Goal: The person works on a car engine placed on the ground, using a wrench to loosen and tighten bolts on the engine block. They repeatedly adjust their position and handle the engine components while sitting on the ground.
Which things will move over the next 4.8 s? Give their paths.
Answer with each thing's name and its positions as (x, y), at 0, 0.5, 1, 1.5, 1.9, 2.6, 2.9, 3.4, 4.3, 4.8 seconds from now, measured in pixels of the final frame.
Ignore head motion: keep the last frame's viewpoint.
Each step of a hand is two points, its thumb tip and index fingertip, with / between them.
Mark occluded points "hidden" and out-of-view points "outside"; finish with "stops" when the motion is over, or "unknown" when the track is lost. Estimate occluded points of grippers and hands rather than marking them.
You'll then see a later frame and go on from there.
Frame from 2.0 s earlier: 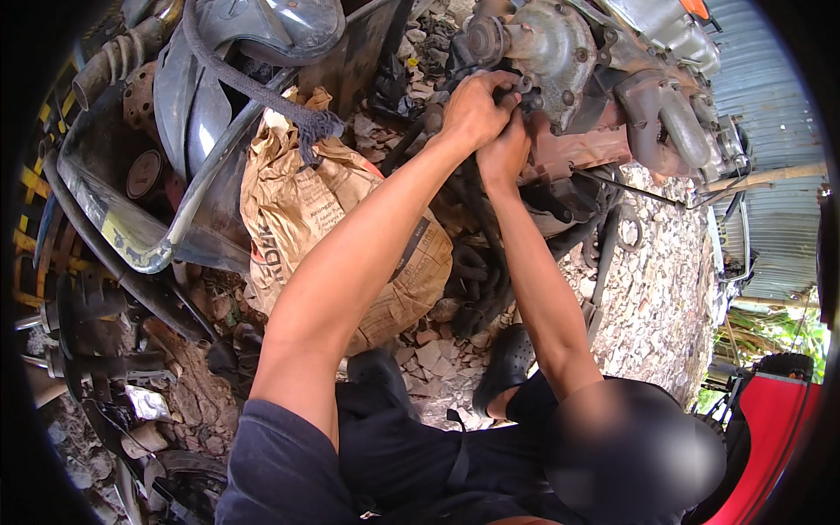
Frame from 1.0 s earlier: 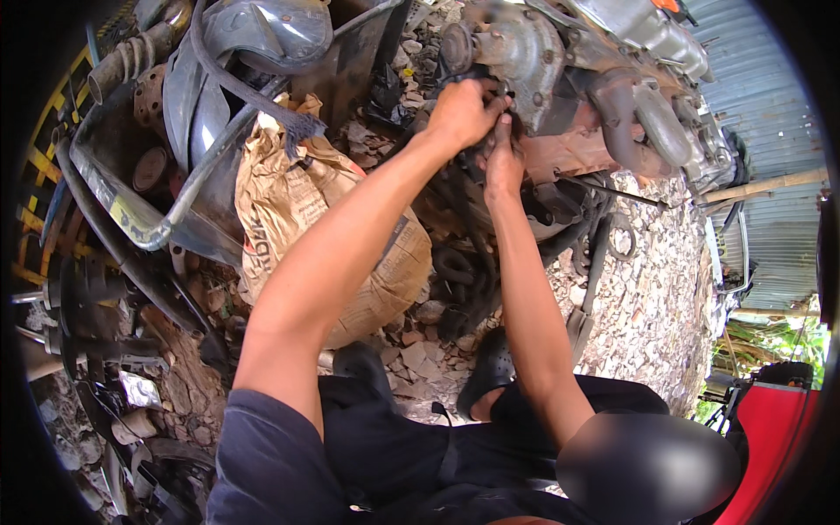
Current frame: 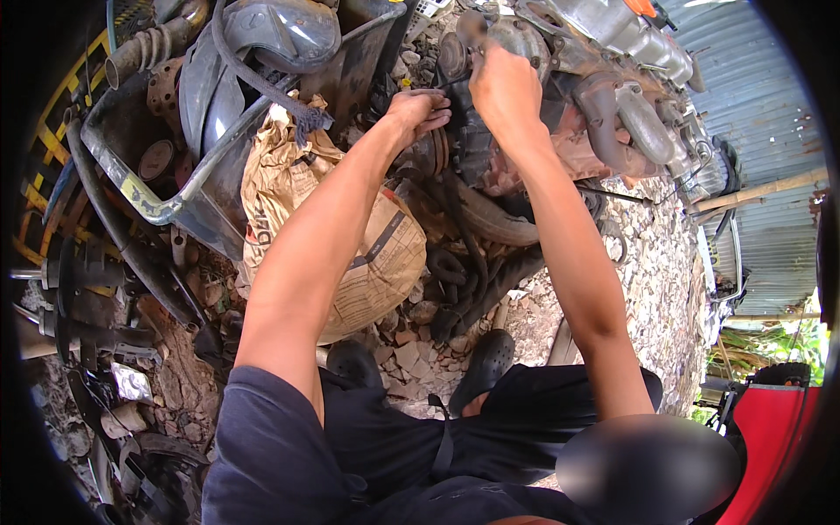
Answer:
silver open-end wrench: (455, 81) (505, 174) (544, 187) (535, 190) (532, 192) (530, 204) (528, 207) (530, 209) (537, 216) (537, 216)
left hand: (440, 96)/(444, 94) (489, 95)/(487, 97) (487, 94)/(477, 90) (487, 89)/(477, 93) (485, 95)/(473, 93) (487, 89)/(473, 89) (485, 98)/(474, 92) (486, 94)/(474, 95) (484, 88)/(471, 100) (488, 94)/(473, 93)
right hand: (479, 57)/(485, 53) (537, 184)/(521, 182) (547, 180)/(546, 181) (561, 183)/(555, 188) (554, 184)/(548, 192) (554, 196)/(548, 203) (551, 199)/(546, 207) (555, 200)/(547, 209) (562, 205)/(555, 216) (564, 206)/(554, 215)

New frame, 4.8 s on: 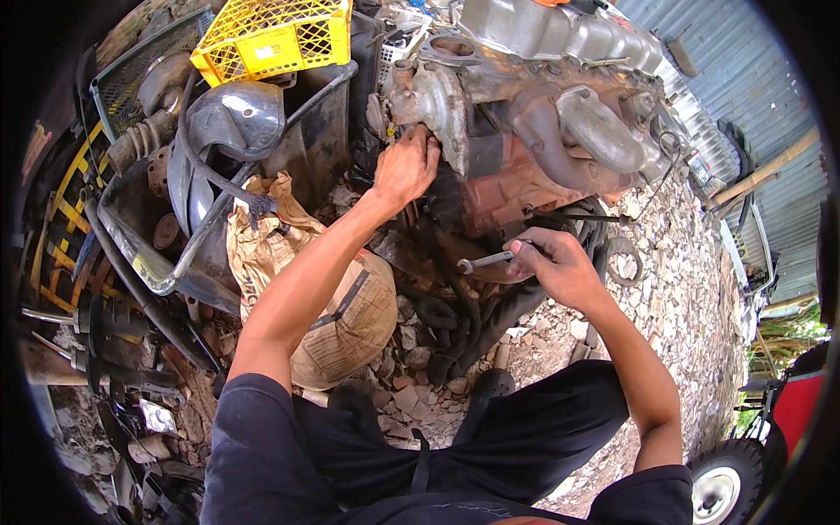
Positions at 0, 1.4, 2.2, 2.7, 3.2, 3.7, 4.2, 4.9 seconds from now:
left hand: (434, 140)/(424, 141) (435, 137)/(425, 138) (423, 127)/(423, 143) (427, 130)/(426, 145) (421, 131)/(427, 144) (420, 129)/(429, 147) (428, 132)/(431, 152) (415, 132)/(424, 148)

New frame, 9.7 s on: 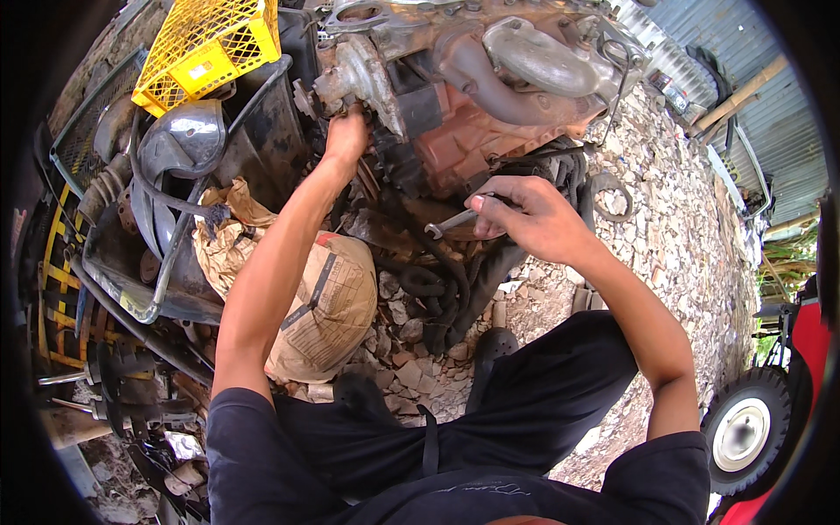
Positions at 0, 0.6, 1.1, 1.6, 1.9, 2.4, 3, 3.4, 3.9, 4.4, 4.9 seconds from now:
silver open-end wrench: (455, 220) (461, 220) (459, 220) (485, 214) (496, 217) (501, 214) (526, 225) (527, 225) (498, 201) (448, 215) (383, 132)
left hand: (357, 104)/(368, 118) (362, 98)/(374, 114) (362, 100)/(371, 114) (356, 109)/(366, 119) (356, 109)/(366, 111) (352, 99)/(356, 120) (448, 10)/outside (411, 3)/outside (305, 69)/(296, 60) (323, 69)/(329, 71) (323, 67)/(331, 70)
right hand: (479, 202)/(479, 215) (483, 203)/(485, 216) (481, 201)/(483, 216) (505, 198)/(503, 209) (523, 199)/(514, 209) (528, 198)/(521, 210) (549, 212)/(540, 223) (557, 210)/(547, 219) (526, 221)/(518, 217) (455, 242)/(465, 244) (379, 156)/(385, 155)

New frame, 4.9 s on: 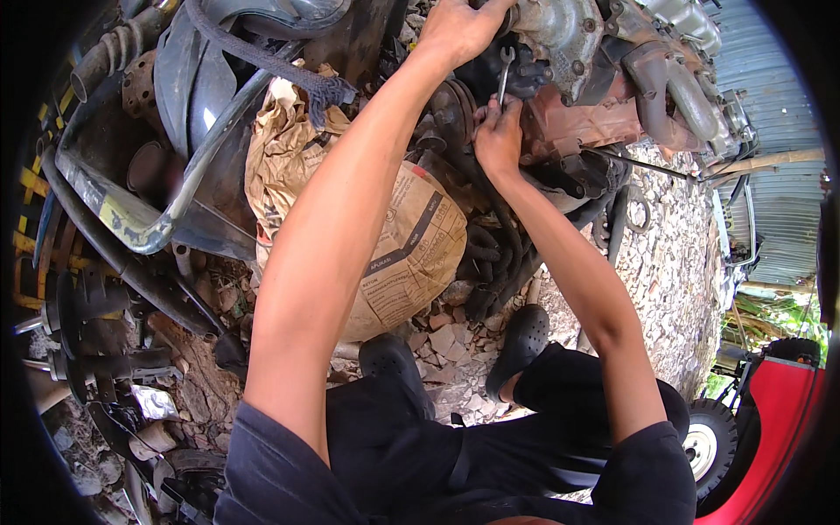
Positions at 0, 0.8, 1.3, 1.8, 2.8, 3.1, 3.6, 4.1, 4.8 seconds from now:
silver open-end wrench: (503, 79) (506, 68) (503, 60) (506, 56) (512, 64) (547, 54) (605, 162) (559, 174) (501, 78)
left hand: outside outside outside outside outside outside (502, 38)/(499, 43) (509, 36)/(493, 34) (506, 58)/(491, 55)
right hand: (492, 101)/(494, 102) (491, 85)/(490, 85) (491, 71)/(484, 71) (493, 60)/(478, 74) (509, 82)/(499, 101) (555, 60)/(551, 75) (603, 163)/(597, 185) (583, 177)/(567, 191) (495, 101)/(494, 101)

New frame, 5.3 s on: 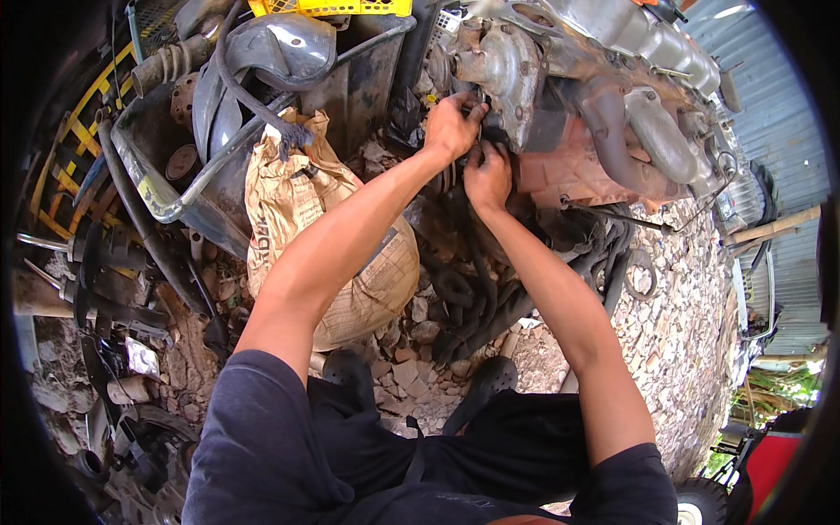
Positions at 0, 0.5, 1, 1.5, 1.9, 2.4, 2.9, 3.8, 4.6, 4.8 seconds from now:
silver open-end wrench: (478, 131) (478, 140) hidden hidden hidden hidden hidden (484, 113) (459, 145) (458, 144)
left hand: (487, 108)/(477, 105) (484, 107)/(472, 98) (482, 106)/(475, 95) (486, 107)/(482, 95) (488, 110)/(486, 104) (479, 110)/(469, 106) (475, 104)/(467, 106) (471, 83)/(482, 91) (457, 97)/(472, 101) (437, 98)/(461, 100)
right hand: (475, 144)/(478, 142) (473, 145)/(476, 141) (458, 136)/(468, 130) (468, 129)/(480, 133) (460, 139)/(481, 125) (466, 143)/(469, 134) (451, 142)/(448, 146) (492, 119)/(481, 123) (475, 156)/(474, 149) (466, 170)/(460, 162)

